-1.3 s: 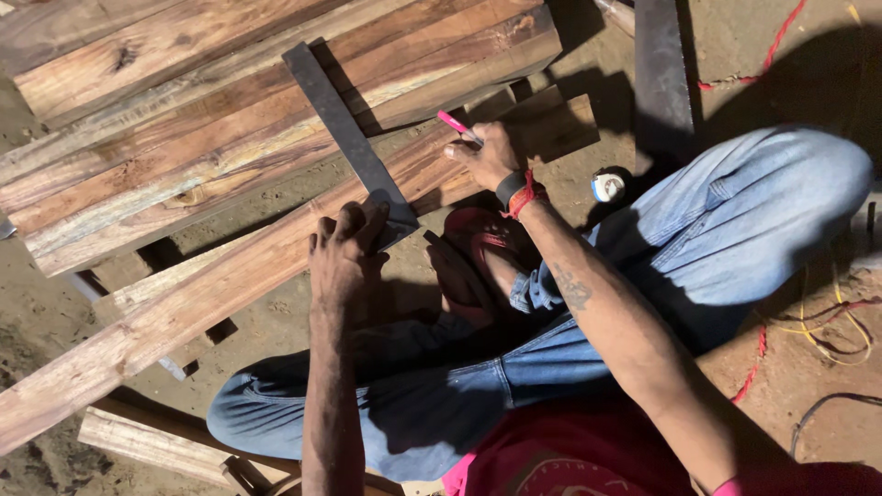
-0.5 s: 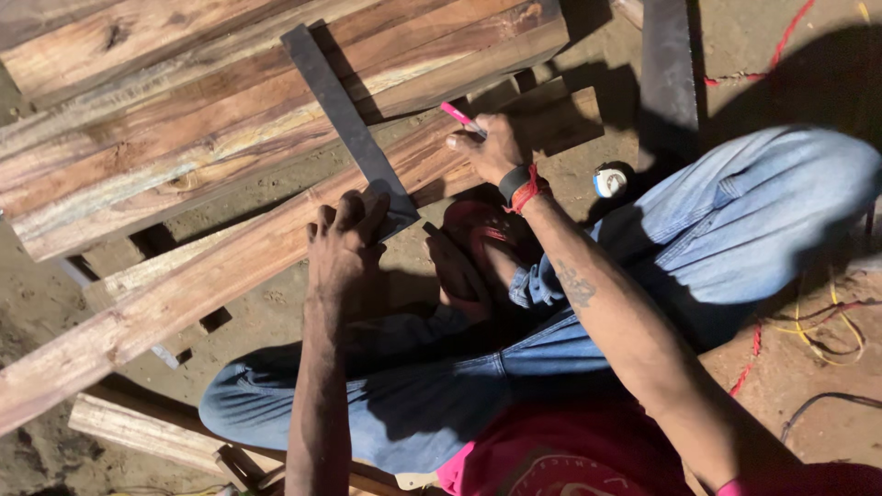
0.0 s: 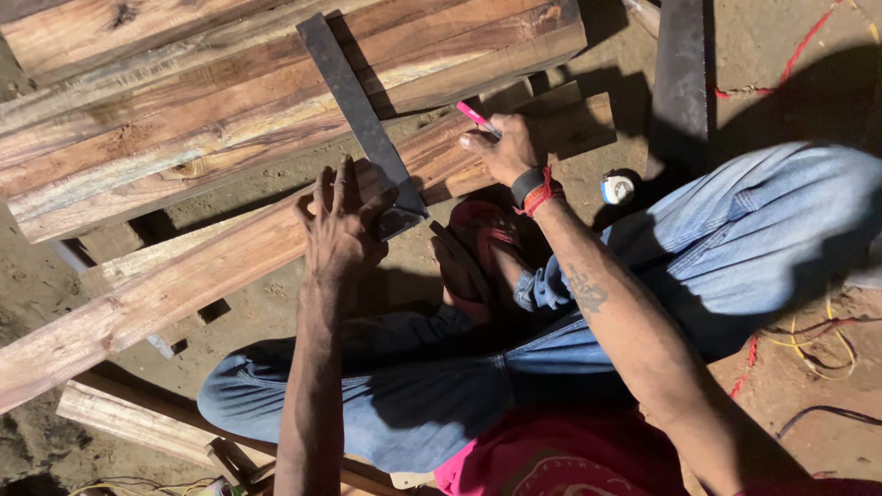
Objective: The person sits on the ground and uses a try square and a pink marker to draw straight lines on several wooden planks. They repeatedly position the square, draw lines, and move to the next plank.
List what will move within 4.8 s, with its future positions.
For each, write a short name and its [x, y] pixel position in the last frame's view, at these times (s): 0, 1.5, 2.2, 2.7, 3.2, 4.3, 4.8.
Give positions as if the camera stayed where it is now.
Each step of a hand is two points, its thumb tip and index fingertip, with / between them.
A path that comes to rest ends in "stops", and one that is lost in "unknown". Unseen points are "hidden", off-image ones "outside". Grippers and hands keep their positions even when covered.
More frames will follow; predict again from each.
steel try square: [365, 123] [365, 121] [365, 121] [386, 117] stops
pink marker: [477, 118] [460, 171] [490, 123] [480, 114] [478, 119] [469, 128] [468, 129]
left hand: [376, 239]/[395, 193] [376, 242]/[398, 196] [372, 242]/[395, 196] [390, 240]/[419, 197] [396, 237]/[419, 199] [391, 242]/[415, 206] [390, 239]/[422, 198]
right hand: [454, 132]/[491, 110] [439, 181]/[432, 173] [465, 143]/[465, 150] [469, 133]/[471, 115] [469, 132]/[478, 122] [479, 140]/[478, 132] [479, 139]/[479, 128]

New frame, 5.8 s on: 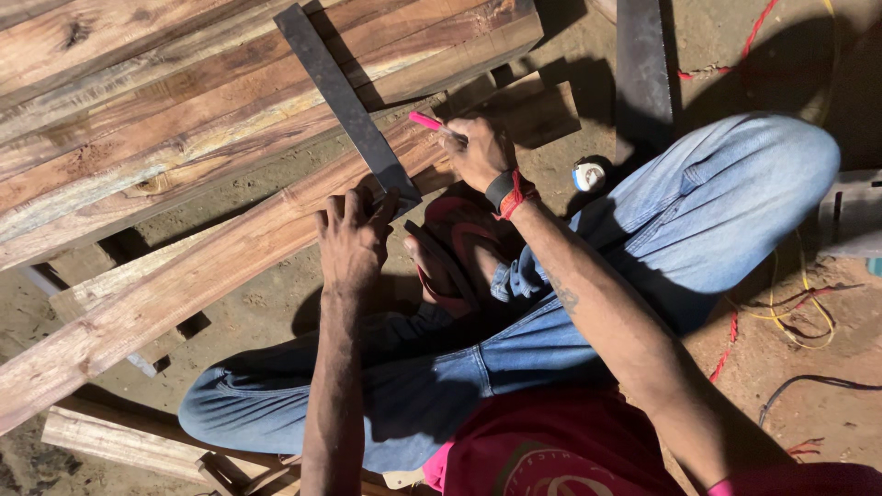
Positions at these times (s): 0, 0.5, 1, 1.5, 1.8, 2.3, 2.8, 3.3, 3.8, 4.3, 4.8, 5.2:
pink marker: [433, 125] [431, 125] [441, 94] [419, 142] [439, 176] [421, 143] [443, 101] [430, 128] [430, 127] [431, 129] [430, 130] [438, 99]
left hand: [371, 229]/[396, 194] [367, 233]/[380, 215] [378, 230]/[395, 191] [379, 230]/[393, 196] [378, 231]/[393, 196] [377, 231]/[392, 193] [365, 227]/[396, 194] [388, 232]/[398, 192] [379, 233]/[400, 192] [386, 234]/[394, 190] [373, 225]/[387, 180] [380, 212]/[393, 151]
right hand: [443, 134]/[449, 121] [442, 136]/[446, 125] [441, 112]/[451, 120] [395, 142]/[390, 127] [420, 183]/[413, 172] [397, 144]/[389, 130] [437, 106]/[447, 114] [409, 166]/[435, 121] [415, 167]/[437, 129] [406, 162]/[436, 114] [412, 166]/[437, 129] [426, 119]/[436, 107]

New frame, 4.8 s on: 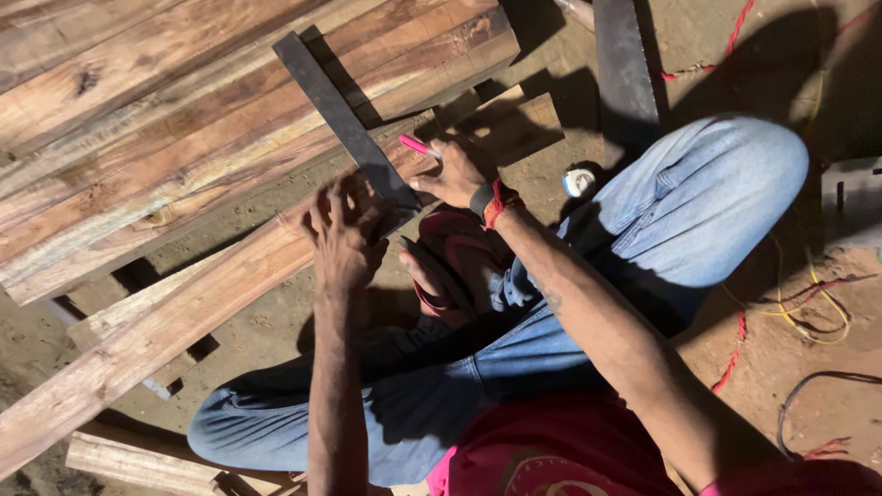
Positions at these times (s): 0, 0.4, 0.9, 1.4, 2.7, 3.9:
steel try square: [349, 128] [352, 129] [356, 130] [358, 130] [138, 304] [157, 273]
pink marker: [420, 147] [425, 117] [422, 163] [422, 162] [372, 150] [350, 165]
long wooden plank: [225, 285] [225, 285] [225, 285] [225, 285] [201, 298] [295, 221]
left hand: [370, 242]/[381, 198] [374, 230]/[383, 171] [379, 238]/[387, 174] [377, 242]/[386, 174] [288, 317]/[246, 323] [295, 302]/[248, 308]
right hand: [404, 184]/[427, 146] [414, 138]/[424, 125] [399, 158]/[394, 144] [397, 158]/[392, 142] [383, 171]/[397, 156] [373, 213]/[358, 151]

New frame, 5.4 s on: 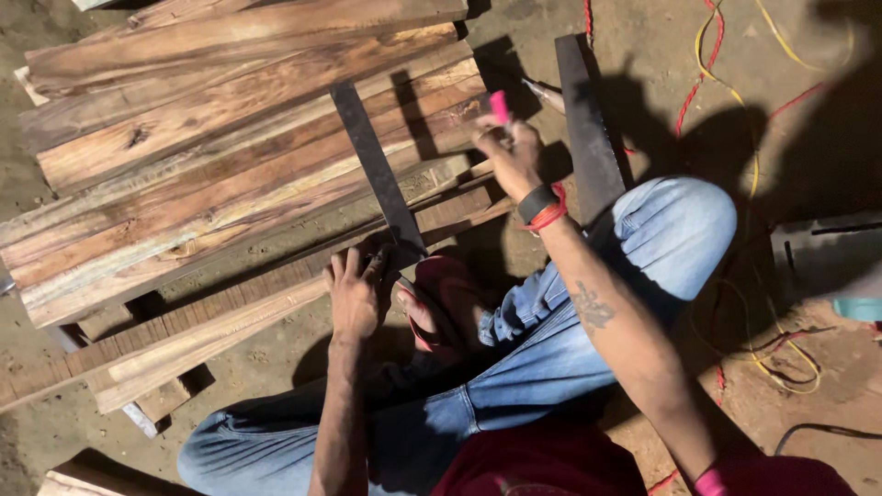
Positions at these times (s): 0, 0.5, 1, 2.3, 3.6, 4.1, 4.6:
steel try square: [379, 176] [384, 173] [385, 172] [385, 176] [384, 175] [383, 172] [405, 167]
pink marker: [502, 114] [482, 127] [479, 129] [480, 168] [447, 225] [493, 210] [505, 188]
left hand: [394, 272]/[388, 243] [398, 276]/[393, 247] [398, 276]/[396, 245] [392, 278]/[395, 243] [394, 278]/[395, 245] [396, 278]/[393, 245] [415, 273]/[415, 240]
right hand: [477, 138]/[480, 127] [463, 151]/[468, 141] [463, 150]/[462, 147] [448, 171]/[447, 176] [434, 225]/[423, 212] [465, 214]/[460, 203] [479, 184]/[483, 169]

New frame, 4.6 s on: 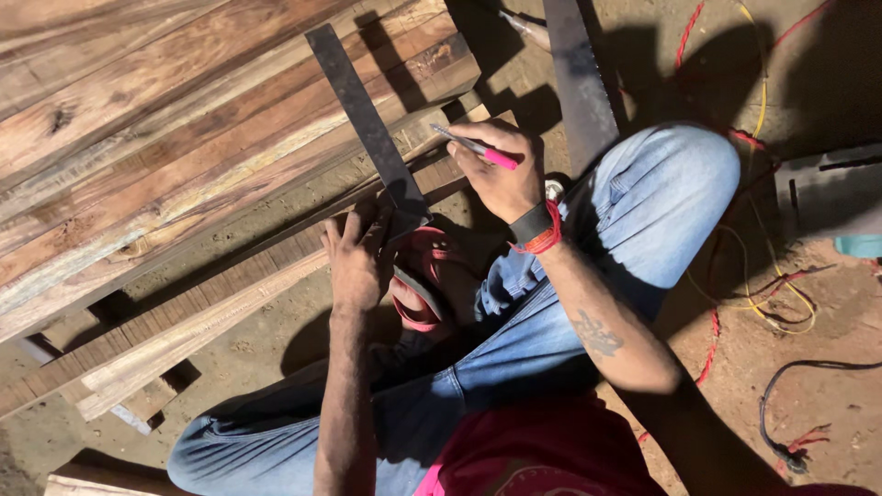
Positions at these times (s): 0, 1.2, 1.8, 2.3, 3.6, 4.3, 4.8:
steel try square: [369, 130] [370, 130] [369, 130] [366, 128] [197, 238] [266, 283] [363, 290]
pink marker: [481, 149] [464, 166] [445, 194] [481, 155] [479, 110] [311, 322] [153, 363]
left hand: [392, 247]/[389, 211] [398, 246]/[389, 208] [396, 245]/[388, 207] [394, 245]/[388, 206] [319, 315]/[270, 299] [332, 362]/[283, 338] [176, 340]/[191, 329]
right hand: [452, 147]/[455, 129] [439, 169]/[436, 153] [430, 197]/[423, 182] [460, 152]/[459, 138] [461, 137]/[451, 130] [368, 341]/[351, 333] [382, 320]/[371, 318]

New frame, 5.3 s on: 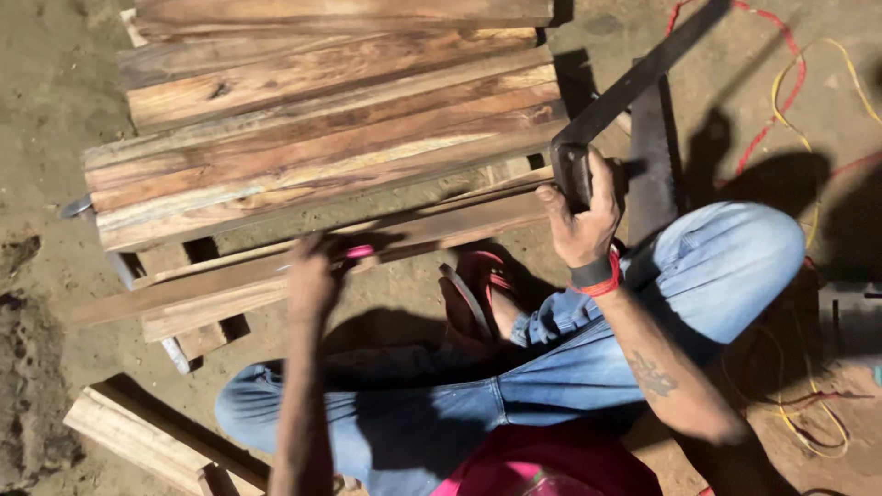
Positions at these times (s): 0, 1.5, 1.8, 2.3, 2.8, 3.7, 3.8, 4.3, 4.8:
steel try square: [630, 85] [355, 189] [354, 183] [352, 184] [354, 183] [357, 176] [356, 177] stops
pink marker: [350, 254] [295, 255] [297, 257] [297, 259] [283, 272] [345, 274] [349, 279] [343, 272] [286, 275]
long wooden plank: [338, 256] [422, 241] [417, 245] [411, 245] [416, 245] [422, 236] stops
left hand: [353, 259]/[346, 241] [316, 255]/[309, 253] [319, 256]/[312, 255] [320, 258]/[313, 252] [299, 260]/[299, 252] [352, 263]/[343, 241] [353, 271]/[346, 247] [344, 264]/[337, 238] [297, 246]/[293, 237]
right hand: [538, 187]/[585, 145] [402, 275]/[388, 247] [404, 273]/[388, 245] [400, 273]/[384, 244] [399, 272]/[382, 243] [413, 262]/[394, 241] [401, 267]/[397, 244] [411, 261]/[393, 242] [396, 267]/[378, 239]

